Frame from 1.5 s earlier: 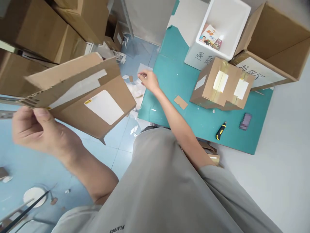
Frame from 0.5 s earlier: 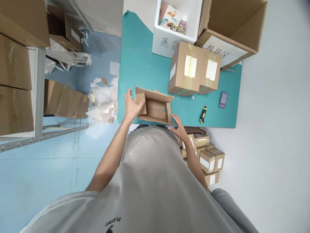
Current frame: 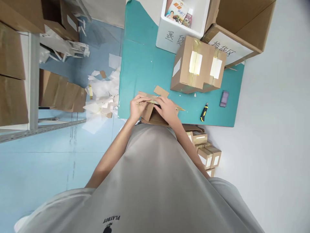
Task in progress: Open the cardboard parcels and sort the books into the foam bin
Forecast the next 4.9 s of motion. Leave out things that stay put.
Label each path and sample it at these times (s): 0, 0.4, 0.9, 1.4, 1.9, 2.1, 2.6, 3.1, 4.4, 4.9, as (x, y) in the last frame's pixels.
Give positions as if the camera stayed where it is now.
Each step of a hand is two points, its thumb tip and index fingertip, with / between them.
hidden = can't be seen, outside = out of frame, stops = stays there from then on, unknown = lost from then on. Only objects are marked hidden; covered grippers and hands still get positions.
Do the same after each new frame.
empty cardboard box with white label: (156, 109) (156, 106) (158, 102) (160, 101) (153, 94) (156, 92) (148, 96) (143, 101) (84, 129) (143, 99)
strip of packing tape: (153, 102) (147, 104) (149, 108) (155, 111) (163, 117) (163, 119) (172, 115) (173, 114) hidden hidden
left hand: (149, 100)/(149, 100) (145, 101)/(145, 106) (147, 103)/(145, 110) (153, 107)/(150, 114) (159, 113)/(157, 121) (159, 114)/(158, 120) (155, 111)/(154, 120) (136, 113)/(134, 120) (18, 163)/(32, 162) (124, 101)/(126, 105)
right hand: (156, 105)/(154, 101) (149, 108)/(148, 108) (145, 109)/(147, 109) (154, 110)/(154, 112) (165, 118)/(167, 123) (166, 119)/(165, 123) (179, 117)/(179, 121) (184, 113)/(185, 117) (97, 93)/(97, 86) (173, 102)/(168, 97)

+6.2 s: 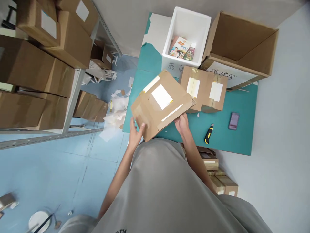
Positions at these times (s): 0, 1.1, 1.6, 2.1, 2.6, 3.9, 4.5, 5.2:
empty cardboard box with white label: (162, 105) (184, 175) (144, 221) (138, 232) (138, 232) hidden hidden hidden
left hand: (145, 124)/(140, 117) (179, 211)/(181, 200) outside unknown
right hand: (177, 109)/(176, 109) outside outside outside outside (158, 158)/(159, 154) (149, 131)/(149, 131) (165, 140)/(166, 138)

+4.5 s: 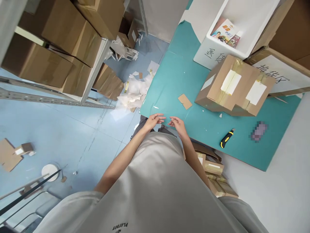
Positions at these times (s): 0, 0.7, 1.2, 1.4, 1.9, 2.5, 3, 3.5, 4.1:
long taped cardboard parcel: (224, 85) (224, 85) (224, 85) (214, 84) (199, 94) (200, 103) (201, 104) (185, 101) (178, 111)
small cardboard scrap: (185, 102) (185, 102) (185, 102) (185, 102) (185, 102) (179, 102) (140, 71) (144, 75) (144, 75)
left hand: (160, 118)/(164, 115) (177, 118)/(181, 117) (203, 103)/(203, 96) (208, 102)/(208, 93) (189, 110)/(189, 102) (184, 106)/(181, 105) (145, 78)/(143, 75) (164, 94)/(166, 97) (166, 117)/(164, 112)
right hand: (171, 118)/(169, 118) (186, 131)/(184, 130) (228, 118)/(228, 114) (232, 112)/(233, 108) (214, 124)/(212, 118) (211, 123)/(215, 121) (214, 121)/(214, 121) (220, 104)/(223, 103) (205, 128)/(205, 120)

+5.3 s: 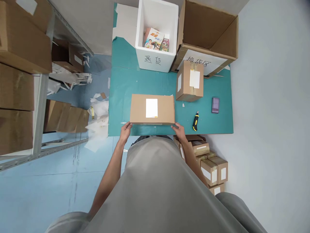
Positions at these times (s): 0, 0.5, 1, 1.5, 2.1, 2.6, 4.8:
long taped cardboard parcel: (153, 109) (153, 118) (154, 111) (154, 110) (152, 112) (153, 113) (156, 101)
left hand: (133, 123)/(134, 122) (129, 117)/(132, 114) (132, 121)/(131, 115) (136, 122)/(136, 116) (133, 125)/(133, 122) (130, 113)/(130, 113) (169, 119)/(160, 106)
right hand: (171, 125)/(170, 122) (176, 118)/(175, 116) (177, 119)/(176, 114) unknown

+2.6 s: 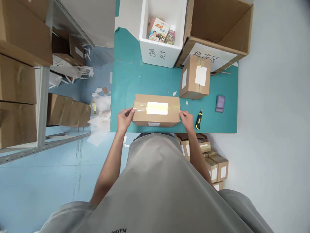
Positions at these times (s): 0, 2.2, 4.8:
long taped cardboard parcel: (156, 110) (161, 98) (165, 100)
small taped cardboard parcel: (196, 77) (196, 77) (210, 79)
left hand: (133, 110)/(133, 109) (175, 118)/(164, 104) (206, 96)/(204, 87)
right hand: (180, 111)/(177, 113) (186, 107)/(176, 107) unknown

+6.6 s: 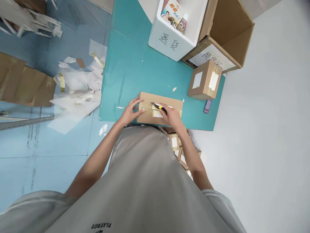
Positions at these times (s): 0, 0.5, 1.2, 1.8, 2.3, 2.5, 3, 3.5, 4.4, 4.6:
long taped cardboard parcel: (159, 109) (158, 110) (160, 111) (165, 112) (165, 113) (162, 113) (162, 107) (184, 106) (195, 109) (196, 109)
yellow and black utility knife: (161, 108) (149, 110) (175, 114) (201, 120) (200, 120) (199, 119) (193, 116) (222, 112) (205, 126) (205, 125)
left hand: (145, 111)/(143, 100) (144, 112)/(143, 100) (145, 112)/(143, 101) (158, 105)/(152, 100) (157, 105)/(149, 98) (153, 104)/(144, 97) (136, 102)/(131, 104) (174, 108)/(172, 104) (184, 104)/(179, 99) (185, 104)/(180, 100)
right hand: (160, 109)/(160, 105) (149, 112)/(151, 109) (170, 113)/(167, 112) (190, 117)/(186, 116) (191, 119)/(187, 116) (190, 119)/(186, 116) (181, 109)/(180, 110) (212, 110)/(210, 104) (194, 124)/(191, 113) (194, 125)/(191, 114)

